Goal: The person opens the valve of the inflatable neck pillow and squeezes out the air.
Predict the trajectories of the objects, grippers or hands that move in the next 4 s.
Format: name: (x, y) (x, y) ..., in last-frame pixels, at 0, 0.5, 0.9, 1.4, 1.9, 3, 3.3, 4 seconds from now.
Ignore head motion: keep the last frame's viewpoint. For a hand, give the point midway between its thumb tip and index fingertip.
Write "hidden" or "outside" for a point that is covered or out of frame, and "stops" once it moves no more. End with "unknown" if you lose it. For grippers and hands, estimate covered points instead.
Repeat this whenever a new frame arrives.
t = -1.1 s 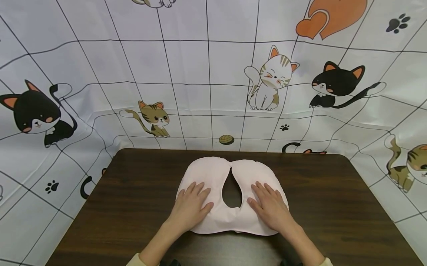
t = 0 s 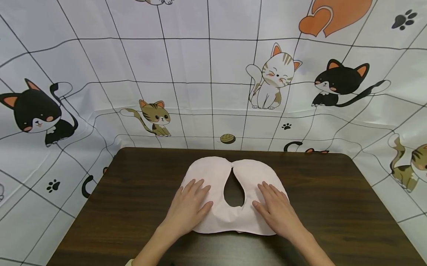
left hand: (208, 194) (210, 201) (210, 202) (211, 202) (212, 207) (209, 216) (208, 215) (218, 220)
right hand: (252, 193) (252, 196) (251, 197) (250, 197) (252, 202) (250, 215) (249, 215) (245, 218)

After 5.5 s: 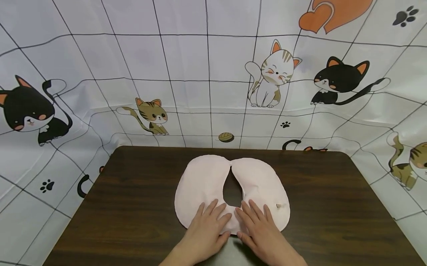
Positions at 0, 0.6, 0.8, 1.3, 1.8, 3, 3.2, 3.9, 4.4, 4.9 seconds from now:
left hand: (228, 221) (221, 172) (218, 165) (218, 164) (217, 165) (213, 171) (213, 173) unknown
right hand: (234, 220) (241, 171) (239, 166) (236, 167) (235, 168) (239, 172) (239, 174) (239, 176) (240, 175) (241, 179)

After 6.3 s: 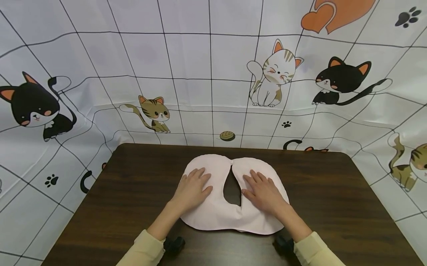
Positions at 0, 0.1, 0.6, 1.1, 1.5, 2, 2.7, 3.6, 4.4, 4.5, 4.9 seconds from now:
left hand: (209, 180) (207, 181) (207, 182) (206, 185) (206, 189) (206, 192) (206, 193) (210, 200) (210, 201) (209, 201) (206, 200)

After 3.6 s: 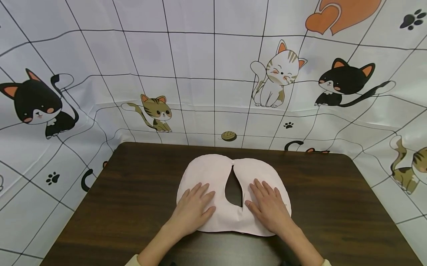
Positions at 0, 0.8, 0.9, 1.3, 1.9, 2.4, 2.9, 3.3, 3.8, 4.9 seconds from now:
left hand: (212, 200) (211, 201) (210, 201) (207, 200) (202, 203) (207, 208) (207, 210) (208, 210) (215, 211) (220, 222)
right hand: (246, 193) (245, 196) (246, 196) (247, 198) (247, 202) (247, 205) (248, 207) (248, 207) (243, 210) (234, 227)

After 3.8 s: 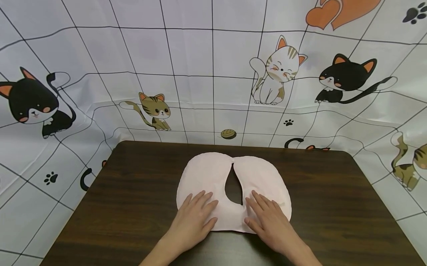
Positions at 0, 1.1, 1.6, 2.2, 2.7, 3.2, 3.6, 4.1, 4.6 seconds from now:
left hand: (214, 210) (220, 221) (221, 218) (219, 189) (220, 168) (222, 162) (220, 164) (219, 165) (217, 162)
right hand: (243, 208) (234, 225) (232, 220) (239, 187) (236, 169) (234, 167) (234, 168) (234, 170) (238, 165)

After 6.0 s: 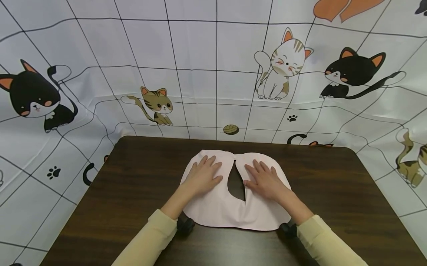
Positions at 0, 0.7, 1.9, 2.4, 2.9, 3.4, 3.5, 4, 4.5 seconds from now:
left hand: (219, 170) (219, 170) (215, 178) (215, 181) (214, 181) (214, 183) (213, 184) (213, 188) (213, 190)
right hand: (243, 173) (242, 175) (245, 183) (245, 184) (246, 185) (247, 185) (247, 187) (247, 189) unknown

